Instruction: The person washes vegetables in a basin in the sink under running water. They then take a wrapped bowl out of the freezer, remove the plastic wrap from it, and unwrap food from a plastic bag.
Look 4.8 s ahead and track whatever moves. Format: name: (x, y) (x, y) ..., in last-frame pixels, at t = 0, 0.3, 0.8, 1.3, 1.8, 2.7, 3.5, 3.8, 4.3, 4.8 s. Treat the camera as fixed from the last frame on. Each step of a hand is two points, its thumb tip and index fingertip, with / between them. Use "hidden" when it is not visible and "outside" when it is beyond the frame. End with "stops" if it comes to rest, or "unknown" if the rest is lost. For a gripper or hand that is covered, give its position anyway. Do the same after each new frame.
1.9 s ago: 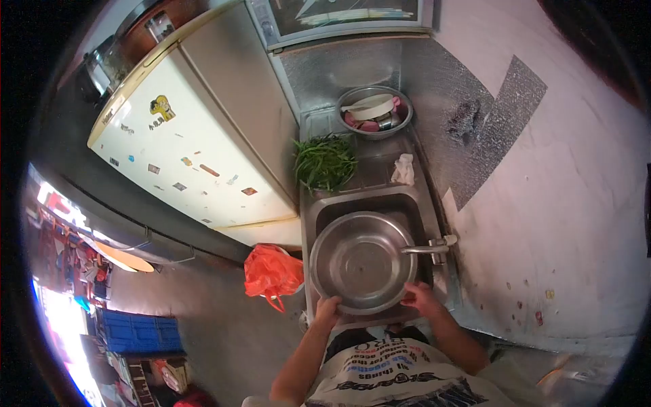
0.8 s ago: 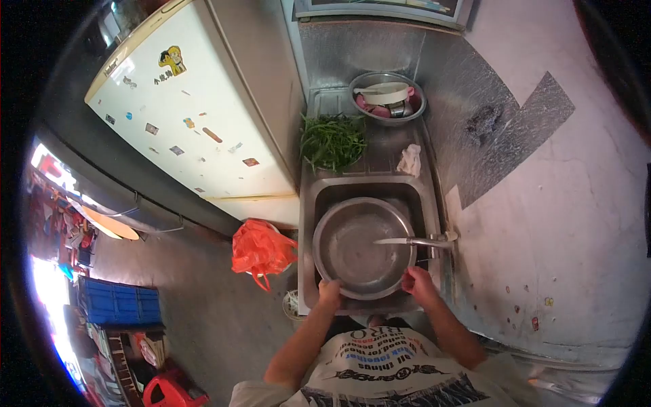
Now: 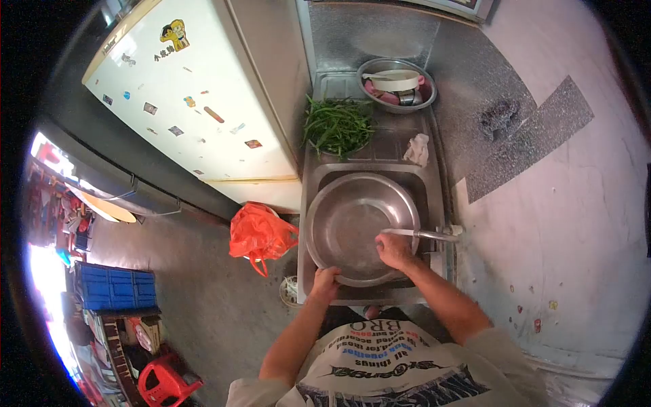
large steel basin: (363, 229) (373, 237) (361, 225) (377, 242) (387, 243) (370, 250) (373, 244) (370, 229) (364, 231) (364, 231)
small steel bowl: hidden hidden hidden hidden hidden (352, 188) (331, 196) (339, 132) stops
left hand: (338, 270)/(338, 263) (348, 270)/(348, 268) (330, 254)/(324, 233) (340, 250)/(343, 227) (349, 246)/(352, 239) (387, 277)/(394, 259) (363, 283)/(367, 270) (324, 275)/(325, 265) (301, 196)/(303, 191) (313, 145)/(315, 146)
right hand: (378, 246)/(379, 240) (378, 256)/(378, 252) (376, 235)/(370, 233) (404, 253)/(408, 257) (401, 273)/(406, 278) (402, 257)/(397, 260) (396, 267)/(395, 264) (393, 259)/(393, 257) (394, 262)/(396, 257) (391, 225)/(387, 226)

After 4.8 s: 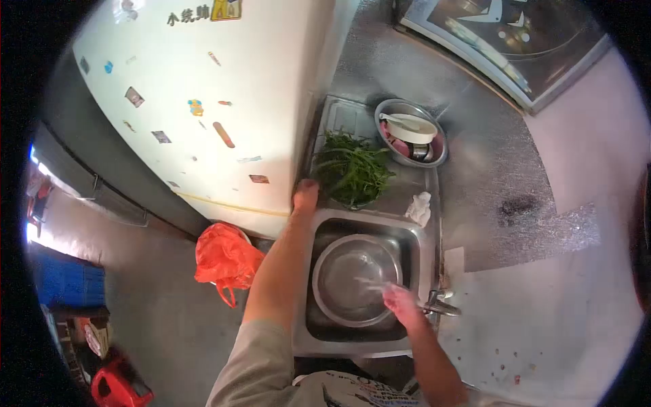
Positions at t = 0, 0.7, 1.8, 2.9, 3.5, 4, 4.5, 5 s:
small steel bowl: (350, 177) (347, 232) (382, 264) (373, 259) (376, 283) (382, 289) (369, 294) (362, 281)
bunch of leafy green vegetables: (351, 169) (347, 222) (366, 291) (355, 284) stops
left hand: (315, 183)/(315, 183) (320, 246)/(320, 241) (353, 284)/(359, 273) (344, 279)/(341, 280) (343, 294)/(346, 292) (339, 306)/(334, 298) (347, 287)/(339, 286) (343, 297)/(340, 281)
right hand: (395, 289)/(390, 289) (394, 294)/(388, 293) (391, 284)/(387, 284) (387, 281)/(383, 283) (389, 311)/(393, 300) (395, 315)/(400, 303) (389, 319)/(387, 317) (386, 294)/(386, 290)

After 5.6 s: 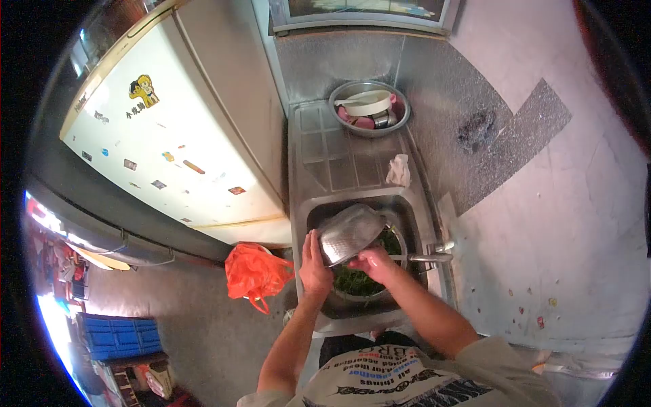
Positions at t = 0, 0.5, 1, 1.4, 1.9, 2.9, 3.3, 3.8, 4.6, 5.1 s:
small steel bowl: (351, 233) (333, 204) (304, 137) (301, 109) (306, 115) stops
left hand: (320, 259)/(314, 231) (290, 231)/(265, 199) (202, 84)/(170, 66) (205, 87)/(174, 69) (212, 86)/(180, 68) (210, 95)/(166, 81) (215, 92)/(161, 79) (219, 91)/(173, 69) (210, 92)/(172, 73) (209, 92)/(172, 73)
right hand: (357, 254)/(352, 245) (332, 220)/(330, 215) (317, 160)/(321, 158) (312, 132)/(313, 125) (331, 237)/(330, 235) (360, 237)/(362, 226) (360, 232)/(365, 220) (338, 261)/(330, 246) (371, 282)/(366, 281) (348, 280)/(344, 273)

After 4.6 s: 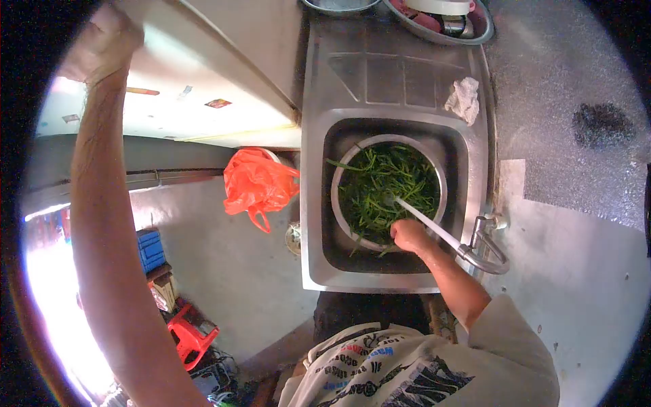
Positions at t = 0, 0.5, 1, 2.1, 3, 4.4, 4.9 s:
right hand: (395, 234)/(388, 231) (366, 223)/(363, 212) (364, 225)/(361, 215) (371, 179)/(375, 160) (399, 207)/(408, 181) (381, 166)/(387, 148) (359, 186)/(358, 169)

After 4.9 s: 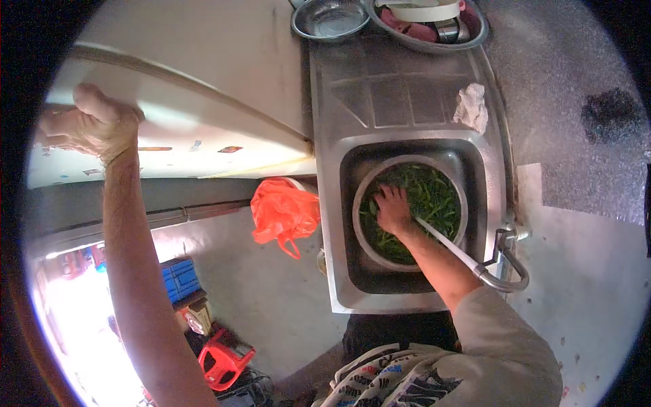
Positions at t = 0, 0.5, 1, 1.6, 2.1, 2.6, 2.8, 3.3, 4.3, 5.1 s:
right hand: (379, 211)/(376, 194) (379, 230)/(373, 212) (404, 223)/(405, 203) (403, 230)/(403, 210) (413, 206)/(422, 184) (382, 218)/(380, 198) (380, 232)/(372, 215) (422, 237)/(422, 222) (394, 215)/(392, 199) (405, 215)/(406, 195)

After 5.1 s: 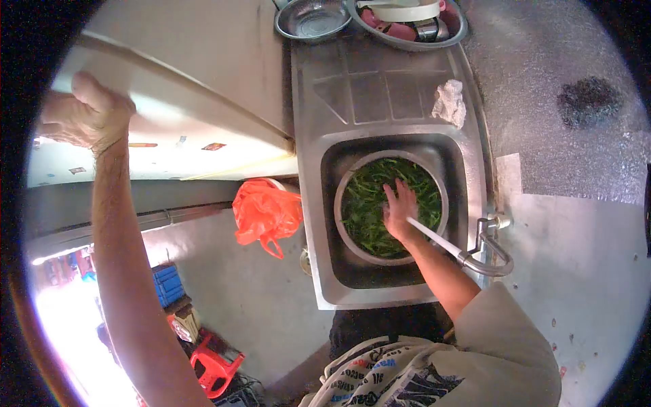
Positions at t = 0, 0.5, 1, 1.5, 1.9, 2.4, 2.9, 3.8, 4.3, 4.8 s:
large steel basin: (392, 208) (392, 208) (392, 208) (392, 208) (392, 208) (391, 208) (391, 210) (371, 155) (339, 105) (345, 87)
bunch of leafy green vegetables: (389, 208) (389, 208) (389, 208) (389, 208) (389, 208) (389, 208) (391, 209) (370, 154) (327, 102) (327, 102)
right hand: (387, 208)/(387, 188) (362, 195)/(360, 179) (403, 199)/(399, 198) (427, 244)/(425, 237) (486, 260)/(482, 249) (424, 235)/(425, 232) (421, 243)/(428, 238) (411, 201)/(419, 197) (373, 149)/(383, 144) (379, 123)/(380, 120)

